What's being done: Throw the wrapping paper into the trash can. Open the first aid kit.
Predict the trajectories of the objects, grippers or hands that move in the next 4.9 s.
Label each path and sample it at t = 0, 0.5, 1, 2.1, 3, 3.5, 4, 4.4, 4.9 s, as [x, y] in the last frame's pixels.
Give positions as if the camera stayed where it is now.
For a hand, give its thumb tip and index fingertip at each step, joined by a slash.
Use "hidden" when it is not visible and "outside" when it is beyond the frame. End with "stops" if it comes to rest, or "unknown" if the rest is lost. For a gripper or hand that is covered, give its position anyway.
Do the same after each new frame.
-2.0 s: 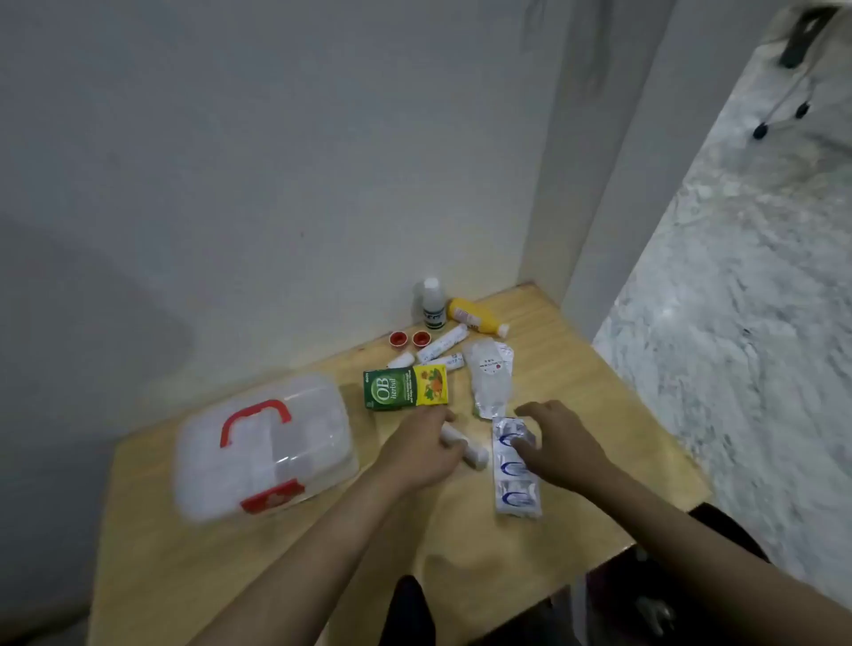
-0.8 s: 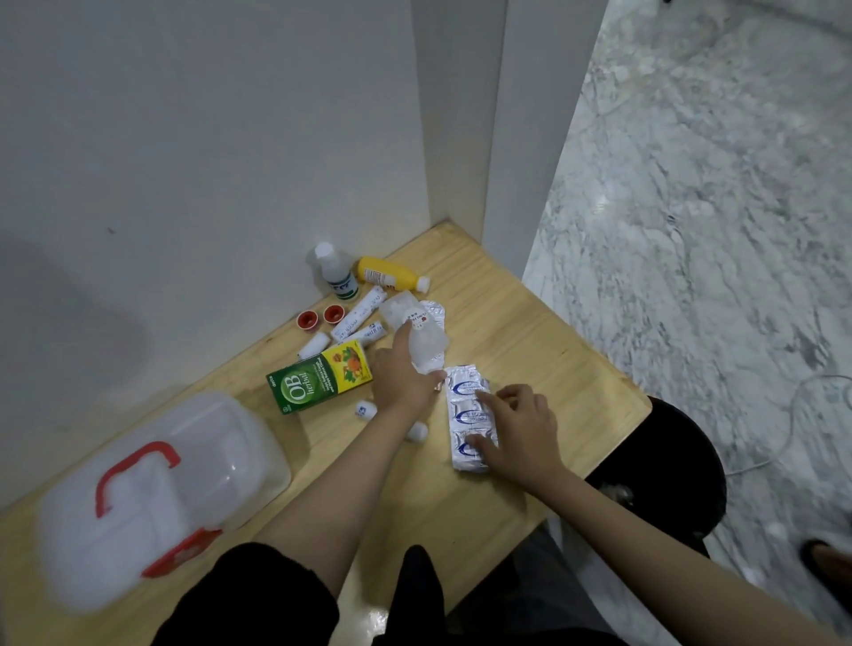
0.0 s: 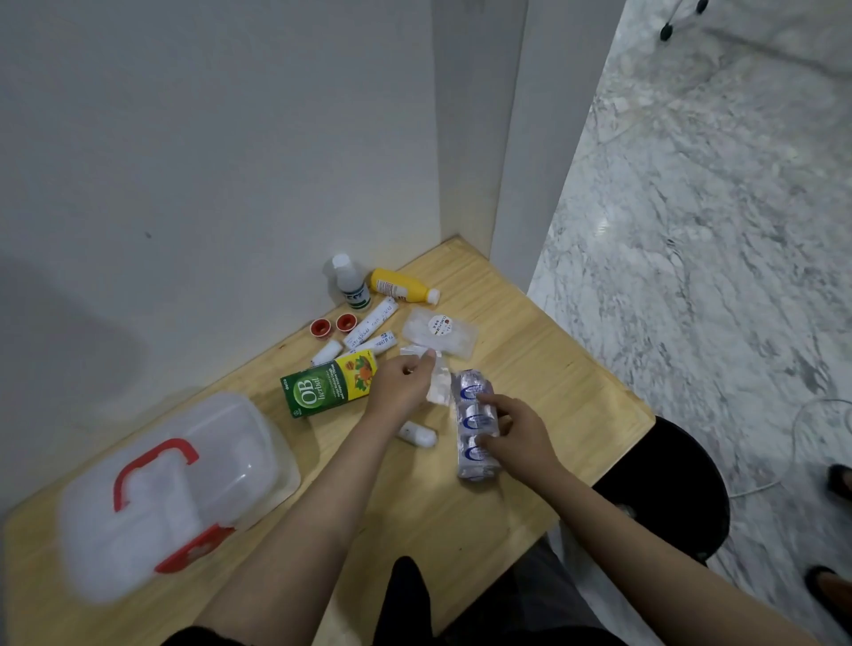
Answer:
white wrapper with blue logos: [475, 425] [562, 404] [732, 485] hidden hidden hidden hidden hidden hidden
crumpled white wrapper: [434, 376] [513, 371] [721, 426] hidden hidden hidden hidden hidden hidden
translucent first aid kit with red handle: [176, 495] [176, 495] [176, 495] [176, 495] [176, 495] [201, 504] [199, 498] [198, 501] [200, 510]
left hand: [432, 349]/[426, 385] [506, 389]/[499, 348] [713, 445]/[704, 420] [582, 343]/[566, 302] [131, 527]/[114, 503] [202, 567]/[108, 548] [198, 559]/[106, 541] [202, 573]/[107, 547] [163, 557]/[49, 563]
right hand: [481, 439]/[476, 400] [561, 421]/[584, 386] [728, 496]/[756, 493] [653, 343]/[664, 322] [217, 486]/[199, 459] [229, 511]/[207, 477] [226, 506]/[205, 472] [230, 503]/[209, 471] [249, 519]/[237, 509]

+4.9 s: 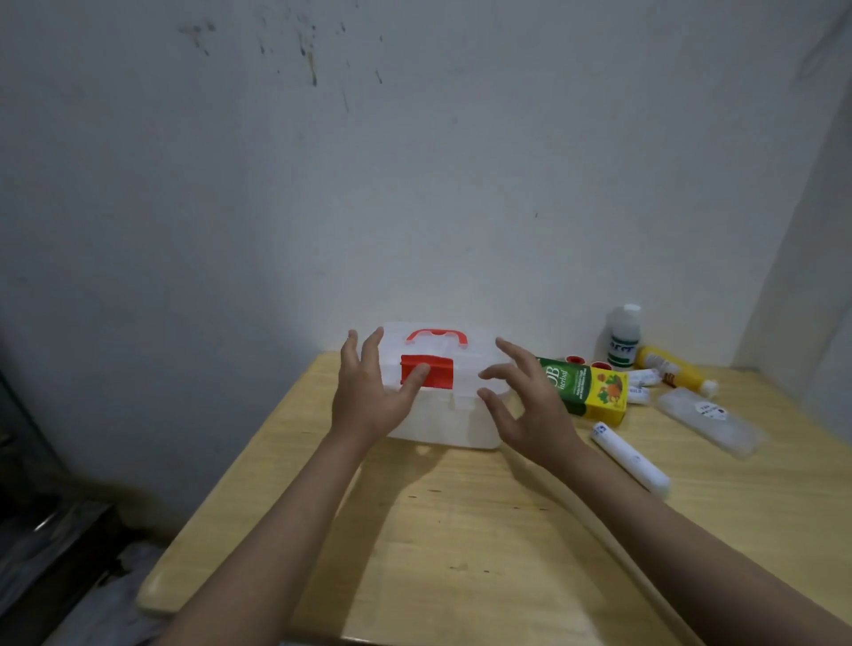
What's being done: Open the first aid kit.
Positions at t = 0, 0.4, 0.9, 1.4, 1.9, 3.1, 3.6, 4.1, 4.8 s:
translucent first aid kit with red handle: [439, 385] [434, 380] [438, 380] [440, 382] [444, 379] [450, 385] [450, 384] [461, 378] [449, 370]
left hand: [426, 366]/[378, 326] [437, 389]/[351, 339] [445, 398]/[354, 340] [436, 362]/[361, 338] [443, 366]/[364, 344] [451, 352]/[366, 338] [425, 360]/[375, 340] [412, 343]/[385, 319] [388, 298]/[380, 278]
right hand: [481, 393]/[481, 378] [484, 384]/[467, 367] [481, 388]/[469, 363] [482, 398]/[471, 374] [481, 386]/[475, 358] [486, 395]/[520, 344] [493, 398]/[524, 343] [504, 392]/[547, 336] [496, 404]/[507, 358]

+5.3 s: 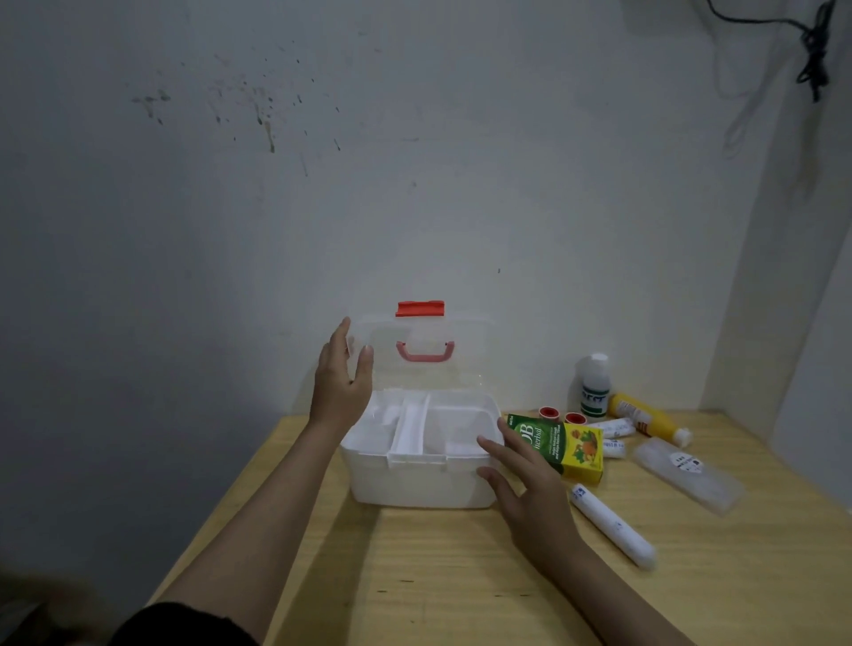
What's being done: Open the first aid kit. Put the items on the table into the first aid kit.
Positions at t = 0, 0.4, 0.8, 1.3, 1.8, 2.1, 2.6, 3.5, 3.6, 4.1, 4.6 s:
green and yellow medicine box: [556, 446] [556, 446] [556, 446] [553, 446] [558, 382] [470, 413] [449, 438] [441, 444] stops
clear plastic case with sticker: [687, 474] [687, 474] [687, 474] [687, 474] [687, 474] [687, 474] [687, 474] [687, 474] [687, 474] [674, 466] [546, 392]
left hand: [369, 347]/[347, 317] [391, 363]/[354, 324] [397, 426]/[366, 392] [397, 453]/[355, 405] [388, 454]/[356, 407] [392, 453]/[358, 410] [387, 455]/[363, 415] stops
right hand: [483, 472]/[479, 435] [486, 471]/[481, 435] [488, 467]/[483, 432] [561, 479]/[560, 426] [579, 411]/[582, 375] [487, 407]/[481, 385] [445, 437]/[455, 413] [514, 393]/[511, 386] [575, 418]/[575, 406] [680, 486]/[686, 466] [554, 412]/[550, 390]

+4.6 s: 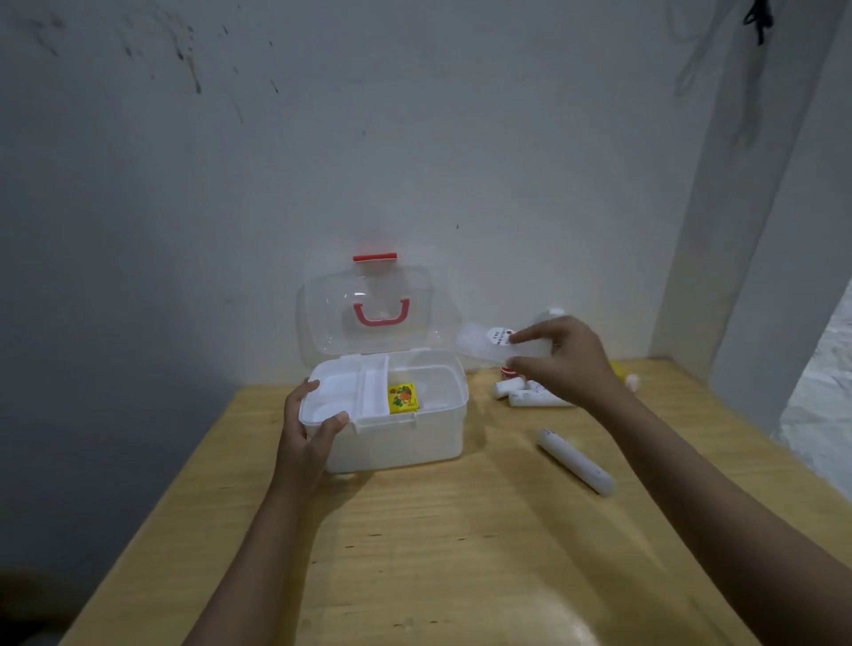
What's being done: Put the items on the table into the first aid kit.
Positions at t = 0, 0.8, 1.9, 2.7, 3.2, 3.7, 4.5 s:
clear plastic case with sticker: [503, 344] [399, 383] [396, 391] stops
long white wrapped bandage roll: [576, 462] hidden hidden [536, 409] [376, 382] stops
right hand: [511, 364]/[508, 342] [403, 400]/[409, 371] [439, 357]/[429, 343] [533, 410]/[536, 407] [360, 361]/[365, 350] [413, 348]/[415, 345] [549, 402]/[558, 388]

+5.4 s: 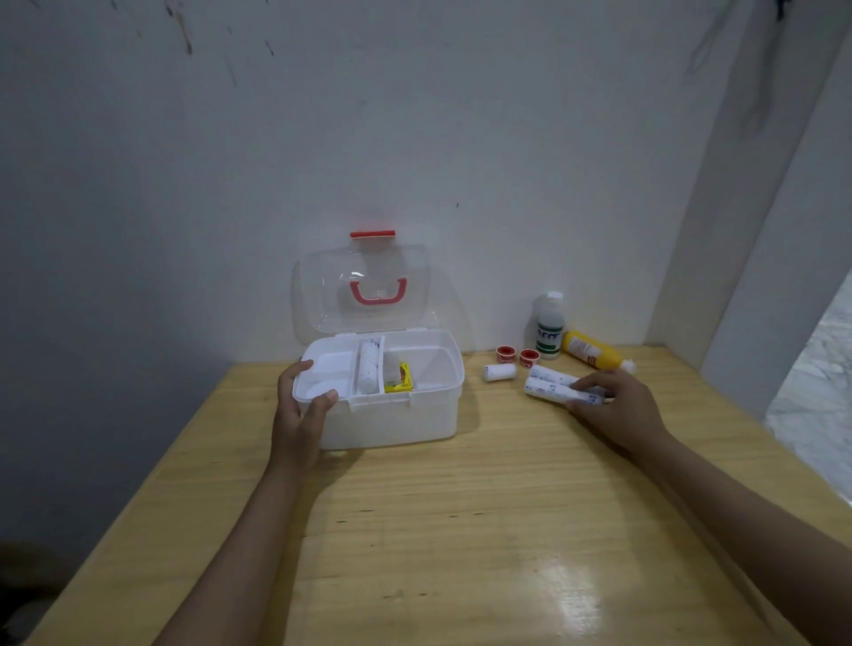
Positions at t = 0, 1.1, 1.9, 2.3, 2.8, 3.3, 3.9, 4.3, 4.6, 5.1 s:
pair of white wrapped bandage rolls: [562, 388] [423, 366] [427, 361] [423, 345] stops
yellow bottle with white cap: [595, 352] [595, 352] [595, 352] [595, 352] [595, 350] [610, 338] [442, 350] [430, 368] stops
right hand: [569, 406]/[573, 388] [439, 363]/[422, 355] [438, 356]/[420, 339] [572, 347]/[575, 338] [624, 367]/[622, 361] [634, 347]/[639, 345] [461, 318]/[456, 305] [425, 348]/[424, 340] [452, 319]/[460, 324] [549, 311]/[560, 295]

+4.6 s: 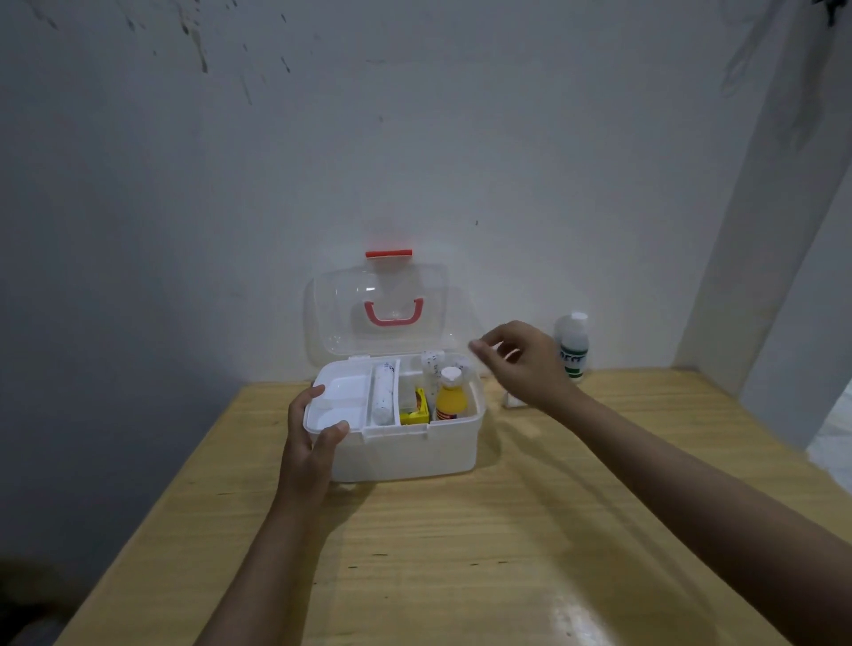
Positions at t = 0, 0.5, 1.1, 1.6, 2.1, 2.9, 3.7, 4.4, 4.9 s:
white bottle with green label: [574, 345] [574, 344] [486, 332] [419, 398] stops
pair of red tape rolls: [538, 381] [538, 381] [538, 381] [538, 381] [538, 381] [534, 377] [410, 320] [336, 383] [338, 383]
right hand: [473, 344]/[481, 349] [573, 332]/[584, 316] [502, 298]/[515, 280] [411, 395]/[421, 370] [521, 359]/[518, 355] [530, 379]/[530, 376] [416, 325]/[415, 318] [345, 388]/[335, 380] [474, 343]/[467, 337]

